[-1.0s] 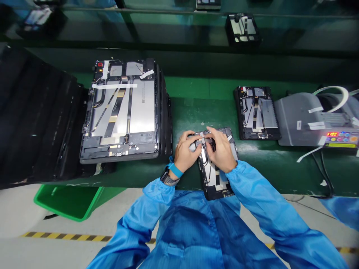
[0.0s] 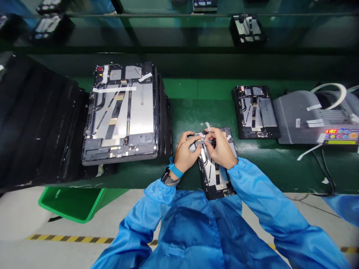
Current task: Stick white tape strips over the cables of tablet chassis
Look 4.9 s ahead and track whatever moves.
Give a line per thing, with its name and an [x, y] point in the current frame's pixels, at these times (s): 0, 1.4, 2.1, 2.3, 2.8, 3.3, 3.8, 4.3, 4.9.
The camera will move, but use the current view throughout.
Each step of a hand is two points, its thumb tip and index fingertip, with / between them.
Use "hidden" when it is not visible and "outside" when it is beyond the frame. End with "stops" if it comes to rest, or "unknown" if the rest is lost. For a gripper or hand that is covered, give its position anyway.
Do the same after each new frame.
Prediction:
short white tape strip: [208, 125] hidden hidden [203, 126] [205, 118] [208, 124] [207, 129] [211, 125] [202, 138]
right hand: [207, 142]/[205, 131] [208, 144]/[203, 136] [206, 144]/[198, 137] [206, 139]/[201, 131] [205, 134]/[203, 124] [207, 138]/[205, 127] [207, 142]/[204, 133] [207, 140]/[207, 130] [207, 144]/[203, 135]

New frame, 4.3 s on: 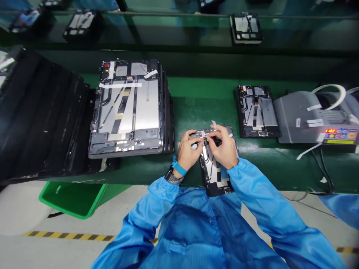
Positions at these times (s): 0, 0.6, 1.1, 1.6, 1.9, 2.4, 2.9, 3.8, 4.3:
open tablet chassis: [217, 161] [217, 162] [218, 162] [218, 162] [218, 162] [223, 161] [230, 163] stops
long white tape strip: [308, 150] [308, 150] [308, 150] [308, 150] [308, 150] [308, 150] [308, 150] [313, 159] [269, 202]
short white tape strip: [213, 123] [203, 136] [204, 136] [203, 138] [204, 137] [203, 137] hidden hidden hidden
left hand: [201, 143]/[204, 141] [200, 143]/[202, 140] [201, 143]/[204, 139] [201, 143]/[204, 140] [203, 140]/[203, 139] [202, 141]/[200, 138] [227, 148]/[227, 144] [302, 149]/[333, 136] [270, 198]/[257, 193]
right hand: [209, 138]/[209, 127] [208, 142]/[205, 133] [209, 143]/[202, 134] [211, 149]/[203, 138] [216, 155]/[211, 144] [229, 155]/[230, 162] [317, 155]/[341, 154] [317, 171]/[334, 171] [296, 202]/[300, 177]

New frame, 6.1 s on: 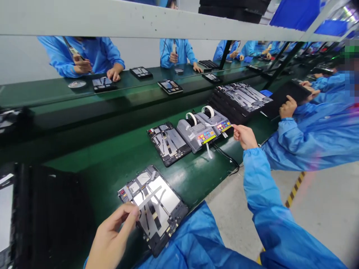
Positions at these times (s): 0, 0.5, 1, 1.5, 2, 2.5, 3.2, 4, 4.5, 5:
long white tape strip: [149, 197] [150, 197] [151, 199] [141, 206] [135, 215] [130, 175] [127, 205] [131, 203] [134, 201] [136, 200]
left hand: [142, 209]/[138, 221] [141, 210]/[136, 222] [138, 211]/[136, 226] [130, 220]/[129, 237] [118, 221]/[118, 239] [162, 222]/[156, 204] [116, 213]/[119, 221] [123, 209]/[125, 214] [129, 208]/[127, 212] [131, 208]/[127, 212]
right hand: [232, 125]/[237, 132] [230, 123]/[236, 131] [238, 127]/[237, 138] [147, 201]/[153, 196] [143, 204]/[155, 204] [140, 183]/[152, 176] [129, 199]/[145, 195] [131, 196]/[144, 194] [132, 196]/[146, 193] [136, 195]/[151, 191]

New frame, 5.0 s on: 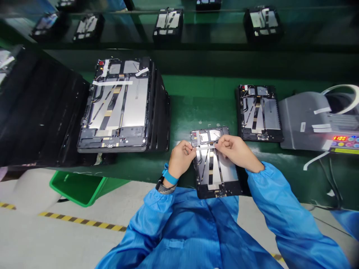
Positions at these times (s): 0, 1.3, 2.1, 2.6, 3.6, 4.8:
open tablet chassis: [215, 162] [213, 162] [214, 162] [214, 162] [213, 159] [109, 102]
long white tape strip: [204, 147] [207, 148] [207, 148] [208, 147] [211, 145] hidden
left hand: [196, 149]/[192, 150] [211, 174]/[213, 161] [212, 173]/[209, 153] [212, 172]/[211, 153] [213, 188]/[194, 164] [212, 177]/[214, 172]
right hand: [211, 145]/[220, 150] [216, 147]/[220, 150] [218, 147]/[220, 151] [220, 145]/[228, 147] [235, 185]/[241, 165] outside

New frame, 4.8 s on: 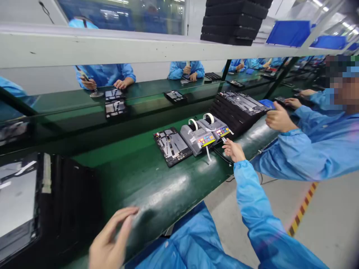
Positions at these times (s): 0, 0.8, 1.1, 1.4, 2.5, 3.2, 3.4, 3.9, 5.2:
open tablet chassis: [172, 146] [172, 146] [173, 146] [173, 145] [159, 201] [159, 206] [159, 203] stops
short white tape strip: [224, 140] [235, 148] [192, 152] [190, 149] [190, 205] [177, 177] [174, 169] [166, 153] [165, 155]
short white tape strip: [225, 140] [237, 147] [194, 151] [191, 149] [192, 204] [179, 175] [175, 168] [168, 152] [167, 154]
left hand: [138, 216]/[142, 209] [190, 163]/[189, 154] [174, 164]/[163, 155] [175, 163]/[163, 154] [151, 249]/[138, 232] [162, 175]/[162, 175] [160, 173]/[161, 175] [160, 173]/[163, 175] [160, 173]/[158, 162]
right hand: [225, 137]/[226, 143] [232, 152]/[229, 154] [189, 165]/[192, 155] [183, 161]/[190, 151] [185, 228]/[187, 209] [167, 176]/[161, 168] [169, 176]/[161, 169] [167, 168]/[166, 159] [164, 165]/[165, 161]

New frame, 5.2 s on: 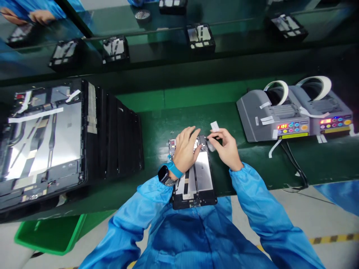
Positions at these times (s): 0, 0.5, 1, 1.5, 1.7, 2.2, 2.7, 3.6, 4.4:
short white tape strip: [213, 126] [209, 135] [203, 141] [204, 146] [203, 147] [201, 146] [202, 145] [204, 149] [199, 146]
short white tape strip: [216, 126] [212, 134] [212, 133] [220, 133] [221, 132] hidden hidden [212, 135] [201, 132]
left hand: [200, 145]/[201, 131] [199, 140]/[200, 134] [198, 137]/[200, 141] [201, 143]/[202, 146] [200, 144]/[201, 147] [203, 137]/[201, 143] [201, 138]/[199, 144] [201, 153]/[205, 151] [195, 146]/[196, 144]
right hand: [208, 138]/[210, 133] [209, 136]/[210, 143] [212, 138]/[207, 137] [205, 148]/[212, 137] [203, 148]/[212, 137] [197, 163]/[198, 151] [198, 166]/[197, 148] [209, 149]/[224, 128] [203, 147]/[210, 120]

